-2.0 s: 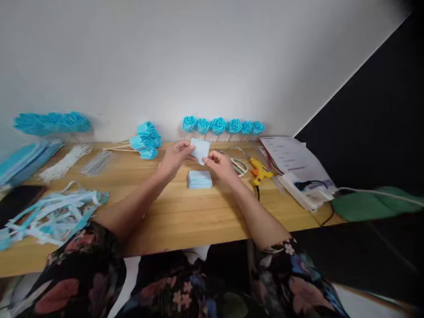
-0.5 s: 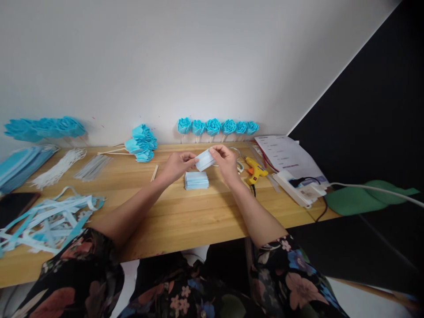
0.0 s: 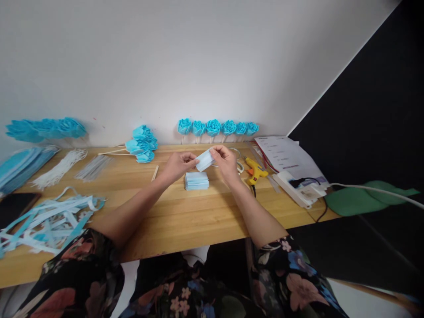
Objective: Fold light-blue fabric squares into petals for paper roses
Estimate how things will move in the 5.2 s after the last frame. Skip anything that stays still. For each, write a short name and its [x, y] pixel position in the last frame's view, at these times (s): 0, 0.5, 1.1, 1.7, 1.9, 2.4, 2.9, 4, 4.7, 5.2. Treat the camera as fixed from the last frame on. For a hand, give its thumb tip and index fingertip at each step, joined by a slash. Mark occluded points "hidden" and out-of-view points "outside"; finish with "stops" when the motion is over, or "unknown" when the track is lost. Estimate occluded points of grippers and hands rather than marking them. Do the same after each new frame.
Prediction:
light-blue fabric piece: [205, 160] [205, 160] [203, 163] [195, 157] [196, 156] [200, 156] [199, 150] stops
left hand: [201, 161]/[198, 164] [200, 161]/[198, 164] [202, 160]/[201, 159] [197, 153]/[193, 156] [199, 153]/[194, 160] [197, 154]/[195, 158] [185, 145]/[182, 148] stops
right hand: [210, 149]/[210, 152] [210, 150]/[210, 152] [206, 153]/[206, 154] [200, 158]/[199, 159] [198, 159]/[198, 155] [202, 156]/[202, 160] [213, 148]/[213, 147] [216, 147]/[214, 149] [215, 147]/[216, 142] [212, 148]/[212, 148]

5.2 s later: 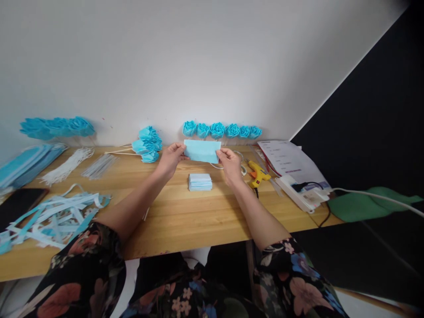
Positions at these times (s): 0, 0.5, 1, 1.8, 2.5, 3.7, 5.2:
light-blue fabric piece: [202, 151] [197, 149] [192, 158] [202, 166] [203, 156] [205, 160] [201, 155]
left hand: [189, 144]/[184, 149] [186, 140]/[183, 146] [189, 149]/[186, 147] [200, 162]/[206, 147] [200, 153]/[195, 159] [204, 159]/[200, 161] [198, 154]/[197, 155]
right hand: [217, 150]/[216, 150] [211, 159]/[206, 158] [204, 166]/[195, 168] [204, 161]/[202, 160] [209, 154]/[209, 146] [203, 162]/[204, 151] [207, 159]/[206, 155]

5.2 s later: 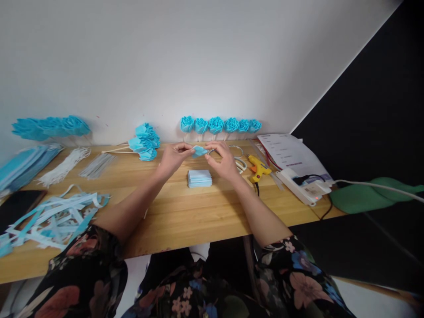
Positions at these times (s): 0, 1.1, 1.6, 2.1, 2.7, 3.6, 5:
light-blue fabric piece: [199, 151] [200, 154] [203, 150] [202, 153] [203, 162] [205, 158] [207, 156]
left hand: [196, 150]/[195, 151] [197, 150]/[193, 152] [199, 149]/[195, 151] [199, 150]/[193, 151] [205, 155]/[201, 158] [202, 158]/[199, 164] [202, 160]/[199, 162]
right hand: [206, 155]/[204, 150] [202, 158]/[202, 156] [202, 157]/[204, 139] [206, 152]/[206, 153] [204, 154]/[203, 153] [208, 150]/[208, 152] [212, 147]/[212, 150]

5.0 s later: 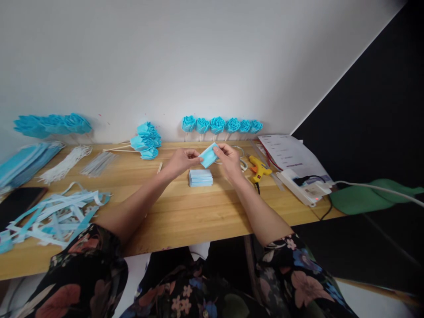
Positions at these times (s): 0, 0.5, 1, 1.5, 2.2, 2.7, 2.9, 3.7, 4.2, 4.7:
right hand: [214, 146]/[214, 150] [214, 147]/[213, 150] [213, 147]/[213, 150] [213, 147]/[213, 149] [213, 147]/[213, 150] [214, 147]/[213, 149] [214, 147]/[213, 150] [213, 147]/[213, 149] [212, 149]/[212, 151] [202, 158]/[205, 143]

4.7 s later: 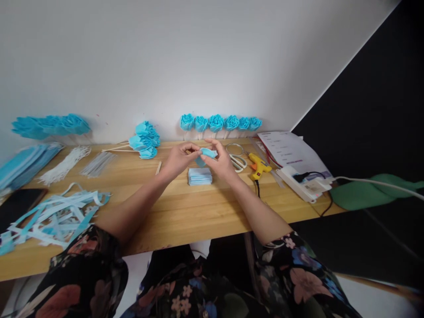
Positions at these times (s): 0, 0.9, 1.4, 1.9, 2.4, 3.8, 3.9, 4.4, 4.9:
light-blue fabric piece: [207, 155] [206, 155] [207, 153] [207, 152] [207, 152] [200, 147] [201, 147] [203, 154] [201, 157]
left hand: [202, 152]/[200, 153] [202, 152]/[199, 153] [202, 155]/[199, 158] [202, 153]/[198, 158] [201, 152]/[198, 158] [198, 146]/[194, 148] [196, 146]/[194, 149] [198, 153]/[199, 156] unknown
right hand: [201, 156]/[203, 141] [201, 156]/[202, 142] [214, 144]/[213, 148] [215, 143]/[213, 147] [215, 143]/[214, 148] [205, 153]/[206, 140] [207, 152]/[208, 140] [202, 160]/[202, 160] [202, 161]/[201, 162]

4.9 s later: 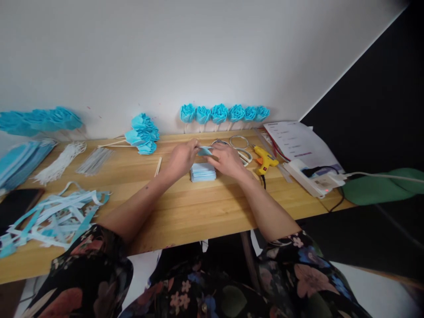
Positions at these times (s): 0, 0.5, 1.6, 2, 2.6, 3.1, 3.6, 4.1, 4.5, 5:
light-blue fabric piece: [204, 151] [203, 141] [186, 137] [174, 129] [168, 120] [171, 125] [182, 130] [187, 134] stops
white-handled scissors: [242, 155] [242, 155] [242, 155] [234, 150] [230, 139] [208, 154] stops
right hand: [205, 156]/[203, 157] [204, 150]/[206, 138] [234, 133]/[231, 132] [238, 154]/[239, 149] [231, 137]/[220, 136] [216, 151]/[201, 157] [217, 151]/[200, 159] [218, 145]/[203, 154] [221, 147]/[202, 154] [215, 150]/[202, 155]

